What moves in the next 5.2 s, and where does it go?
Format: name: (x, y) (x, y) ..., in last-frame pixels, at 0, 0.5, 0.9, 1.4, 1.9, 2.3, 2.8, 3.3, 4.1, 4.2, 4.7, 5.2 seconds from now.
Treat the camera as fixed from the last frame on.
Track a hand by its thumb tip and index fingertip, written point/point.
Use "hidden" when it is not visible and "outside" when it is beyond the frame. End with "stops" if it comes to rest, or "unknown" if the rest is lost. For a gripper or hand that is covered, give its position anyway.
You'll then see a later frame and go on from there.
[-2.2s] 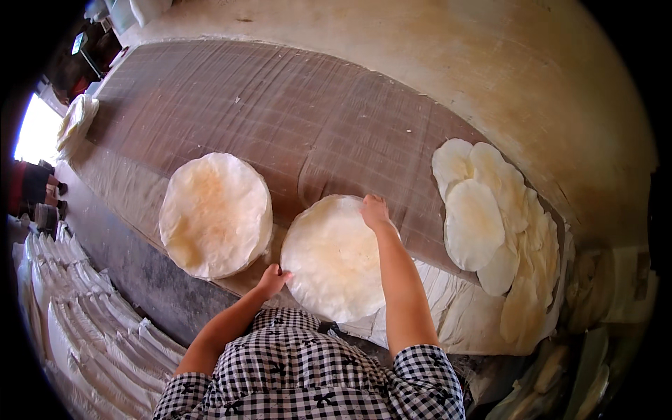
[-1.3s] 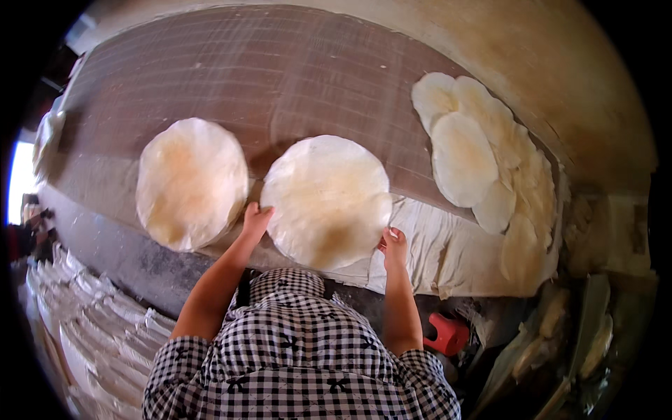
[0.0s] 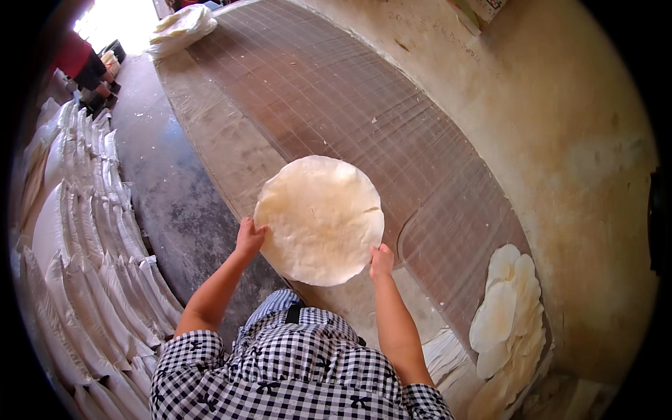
round white flatbread: (494, 316) (494, 316) (494, 316) (494, 316) (494, 316) (497, 319) (442, 336) stops
round pale flatbread: hidden hidden hidden (488, 413) (488, 413) (488, 413) (488, 413) (490, 412) (491, 398) (490, 396) (497, 405) (515, 378)
left hand: (264, 227)/(259, 222) (282, 206)/(271, 200) (331, 197)/(321, 193) (329, 182)/(318, 170) (349, 327)/(353, 321) (335, 358)/(335, 356) (346, 369)/(344, 367) (372, 376)/(369, 375) (418, 392)/(414, 392) (413, 393)/(408, 393) (398, 386)/(394, 387) (367, 381)/(363, 383)
right hand: (370, 246)/(369, 245) (360, 247)/(374, 235) (327, 269)/(344, 245) (401, 326)/(410, 317) (456, 340)/(465, 333) (475, 333)/(477, 330) (438, 375)/(442, 368) (473, 413)/(479, 414) (467, 404)/(476, 399) (465, 403)/(474, 399) (501, 404)/(499, 403) (526, 392)/(525, 384)

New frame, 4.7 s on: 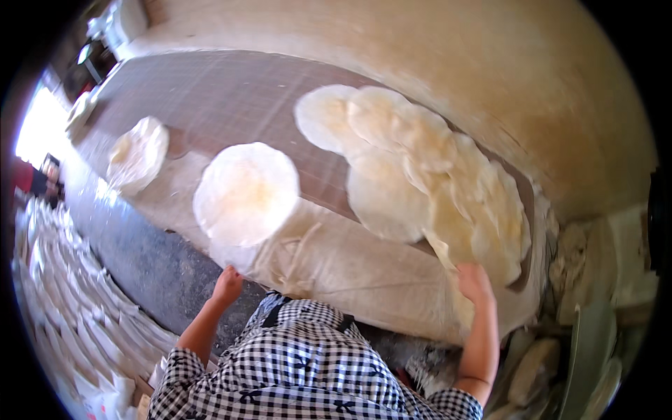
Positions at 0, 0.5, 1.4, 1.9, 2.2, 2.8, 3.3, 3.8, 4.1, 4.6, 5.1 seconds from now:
round pale flatbread: (452, 275) (270, 147) (226, 194) (225, 192) (221, 192) (221, 192) (221, 192) (221, 192) (221, 192) hidden hidden
round pale flatbread: (486, 194) (486, 194) (486, 194) (486, 194) (486, 194) (486, 194) (511, 198) (457, 171) (336, 149) (233, 175) (220, 179)
left hand: (239, 277)/(236, 279) (201, 275)/(199, 279) (206, 210)/(196, 214) (241, 233)/(227, 227) (213, 236)/(199, 237) (204, 234)/(194, 236) (204, 248)/(197, 248) (321, 213)/(316, 209) (284, 130)/(307, 136) (186, 216)/(189, 214) (270, 168)/(258, 173)
right hand: (458, 271)/(457, 271) (290, 145)/(279, 135) (281, 247)/(277, 229) (455, 236)/(461, 230) (487, 237)/(495, 236) (488, 212)/(491, 209) (512, 199)/(512, 200) (491, 146)/(487, 143) (324, 104)/(324, 100) (215, 227)/(220, 218) (334, 220)/(338, 216)

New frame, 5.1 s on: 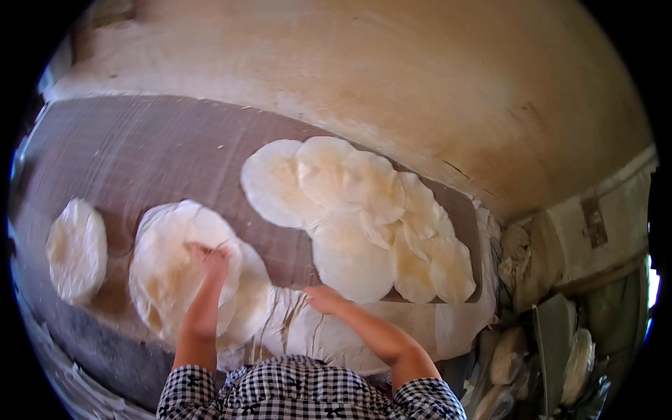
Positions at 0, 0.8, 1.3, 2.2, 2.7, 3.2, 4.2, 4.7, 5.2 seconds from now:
round pale flatbread: hidden (380, 161) (339, 183) (240, 218) (229, 266) (219, 267) stops
round white flatbread: (279, 184) (279, 184) (279, 184) (279, 184) (279, 184) (292, 186) (469, 249) (446, 271) (476, 264)
left hand: (226, 249)/(213, 254) (224, 258)/(209, 260) (228, 258)/(210, 259) (178, 297)/(176, 297) (180, 280)/(172, 280) (232, 308)/(214, 305) (209, 301)/(190, 295) (189, 302)/(177, 294) (188, 319)/(176, 311)
right hand: (309, 299)/(310, 293) (380, 182)/(379, 175) (303, 183)/(312, 177) (294, 176)/(277, 173) (280, 323)/(270, 317) (324, 227)/(335, 226) (462, 278)/(463, 279) (440, 299)/(439, 302) (484, 269)/(493, 269)

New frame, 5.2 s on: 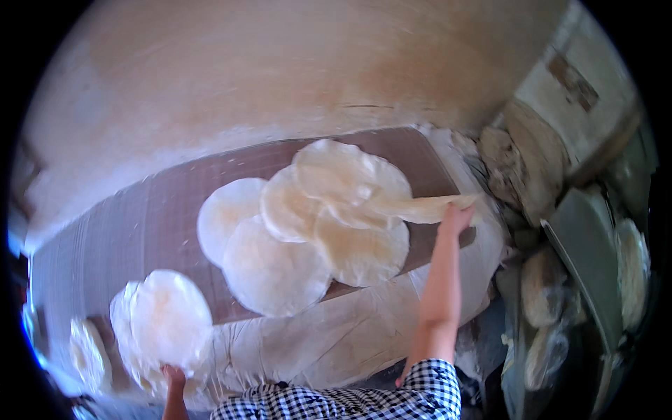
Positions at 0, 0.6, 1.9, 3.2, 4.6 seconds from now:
round white flatbread: (425, 209) (122, 330) (155, 358) stops
round pale flatbread: (334, 172) (334, 172) (334, 172) (377, 192) (275, 278)
left hand: (181, 368)/(171, 364) (182, 385)/(181, 385) (167, 406)/(161, 404) (173, 407)/(169, 406) (199, 410)/(195, 408)
right hand: (453, 207)/(467, 201) (156, 278)/(153, 251) (337, 235)/(340, 223) (384, 215)/(384, 207) (245, 245)/(228, 215)

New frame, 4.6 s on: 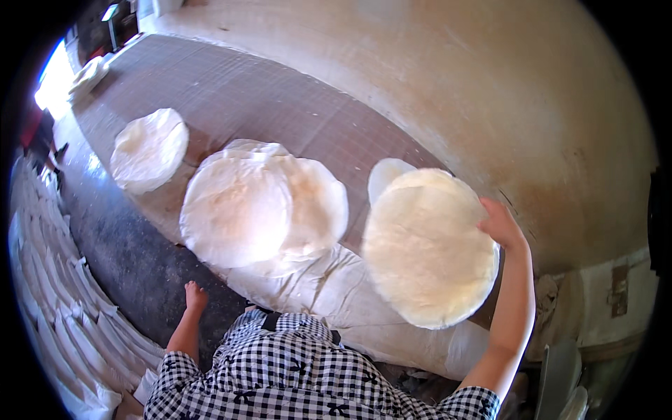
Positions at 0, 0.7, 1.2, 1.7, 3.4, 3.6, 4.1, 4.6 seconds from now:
round pale flatbread: (430, 248) (262, 177) (262, 177) (262, 177) hidden hidden hidden hidden
round pale flatbread: (445, 222) (445, 222) (445, 222) (447, 219) hidden (272, 154) stops
large round white flatbread: (405, 243) (405, 243) (405, 243) (405, 243) (272, 202) (237, 218) stops
round white flatbread: (388, 176) (388, 176) (388, 176) (388, 176) (388, 176) (388, 176) (388, 176) (399, 215)
left hand: (201, 291)/(198, 287) (173, 332)/(170, 330) (187, 322)/(183, 316) (172, 328)/(170, 327) (195, 328)/(190, 330) (189, 339)/(186, 342) (189, 311)/(184, 309) (185, 324)/(179, 325)
right hand: (483, 223)/(480, 200) (280, 247)/(273, 237) (397, 252)/(400, 247) (443, 238)/(446, 232) (241, 183)/(258, 166) (251, 253)/(255, 240) (400, 273)/(402, 277) (422, 208)/(425, 199)

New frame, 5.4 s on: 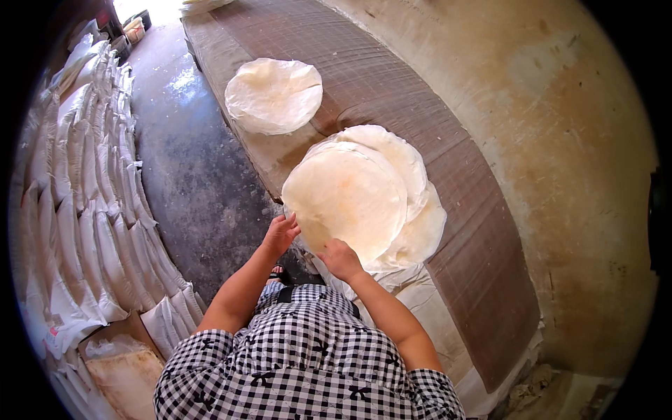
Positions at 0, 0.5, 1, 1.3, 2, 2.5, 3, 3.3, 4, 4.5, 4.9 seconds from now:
large round white flatbread: hidden hidden hidden hidden (335, 204) (333, 217) (330, 229) (328, 238) hidden hidden hidden
round white flatbread: (342, 205) (344, 199) (344, 200) (343, 200) (454, 166) (330, 202) (333, 204) (329, 193) (345, 187) (355, 201) (343, 209)
left hand: (294, 214)/(295, 214) (298, 219)/(301, 211) (306, 219)/(300, 218) (307, 222)/(307, 212) (286, 220)/(287, 218) (287, 224)/(295, 218) (283, 212)/(294, 208) (292, 214)/(294, 211) (303, 167)/(314, 169) (301, 197)/(308, 197) (299, 212)/(296, 206)
right hand: (319, 254)/(326, 247) (308, 232)/(314, 223) (307, 227)/(314, 221) (322, 217)/(323, 212) (489, 157)/(487, 153) (353, 247)/(349, 236) (367, 247)/(364, 235) (353, 252)/(356, 235) (350, 213)/(348, 209) (402, 229)/(404, 218) (382, 243)/(395, 237)

